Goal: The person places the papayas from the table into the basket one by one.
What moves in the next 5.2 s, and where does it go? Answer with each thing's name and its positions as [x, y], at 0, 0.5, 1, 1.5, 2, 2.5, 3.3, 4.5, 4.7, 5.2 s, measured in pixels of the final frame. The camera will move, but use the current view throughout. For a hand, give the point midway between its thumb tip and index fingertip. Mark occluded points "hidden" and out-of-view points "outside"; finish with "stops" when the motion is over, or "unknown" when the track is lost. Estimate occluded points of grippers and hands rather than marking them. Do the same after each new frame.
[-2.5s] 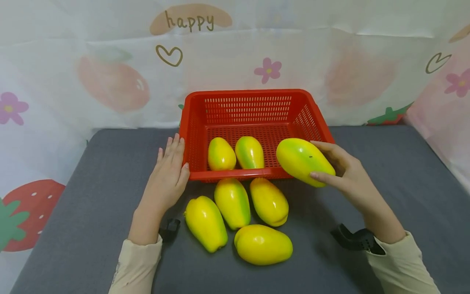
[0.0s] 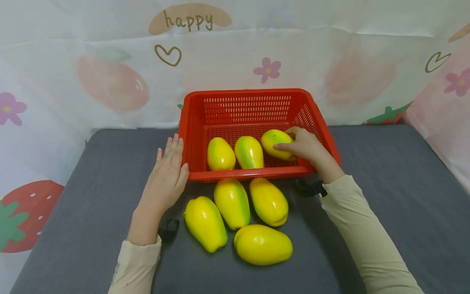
yellow-green papaya with dark spot: [278, 145] [275, 150] [277, 152] [268, 152] [269, 152] [272, 150] stops
right hand: [274, 141] [271, 144] [275, 148] [272, 149] [273, 146] [280, 143] [286, 155] [284, 200] [283, 208] [281, 223]

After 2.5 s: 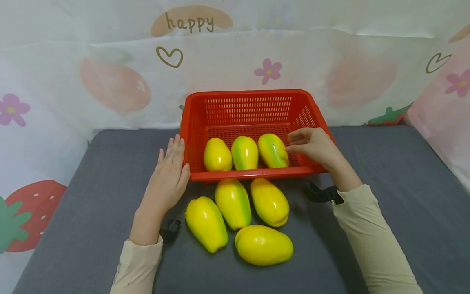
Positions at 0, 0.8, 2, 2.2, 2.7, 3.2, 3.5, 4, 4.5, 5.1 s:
plump yellow papaya: [264, 246] [264, 246] [264, 246] [264, 246] [264, 246] [264, 246] [264, 246] [261, 248] [260, 252] [261, 255]
right hand: [280, 143] [287, 155] [284, 201] [284, 208] [281, 223] [280, 234] [278, 236] [269, 243] [258, 240] [258, 242]

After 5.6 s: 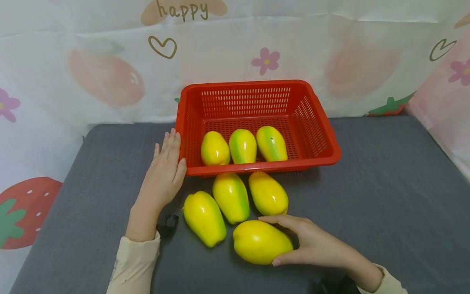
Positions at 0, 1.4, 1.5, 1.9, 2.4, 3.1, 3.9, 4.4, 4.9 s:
plump yellow papaya: [263, 243] [269, 230] [270, 228] [274, 223] [279, 214] [293, 183] [300, 144] [297, 131] [294, 127]
right hand: [260, 233] [267, 222] [268, 221] [272, 216] [278, 208] [291, 179] [298, 143] [294, 129] [291, 125]

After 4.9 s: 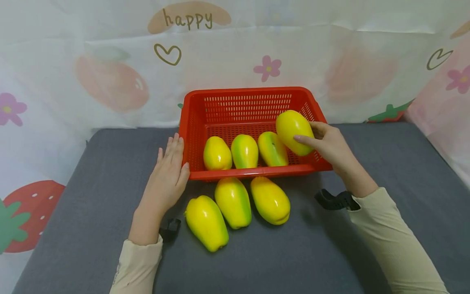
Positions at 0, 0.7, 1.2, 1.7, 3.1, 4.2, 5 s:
plump yellow papaya: [295, 132] [296, 137] [296, 137] [297, 144] [297, 148] stops
right hand: [292, 130] [293, 135] [291, 137] [294, 134] [302, 174] [279, 190] [273, 191]

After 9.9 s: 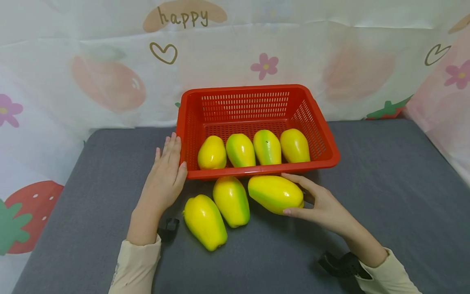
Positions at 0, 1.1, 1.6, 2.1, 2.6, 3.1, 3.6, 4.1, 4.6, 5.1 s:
yellow papaya with green stripe: [276, 194] [277, 194] [275, 193] [273, 183] [266, 165] [256, 150] [248, 136] [241, 122] [231, 116] [227, 115]
right hand: [276, 189] [278, 189] [277, 188] [276, 180] [270, 163] [260, 147] [251, 133] [244, 120] [234, 113] [228, 112]

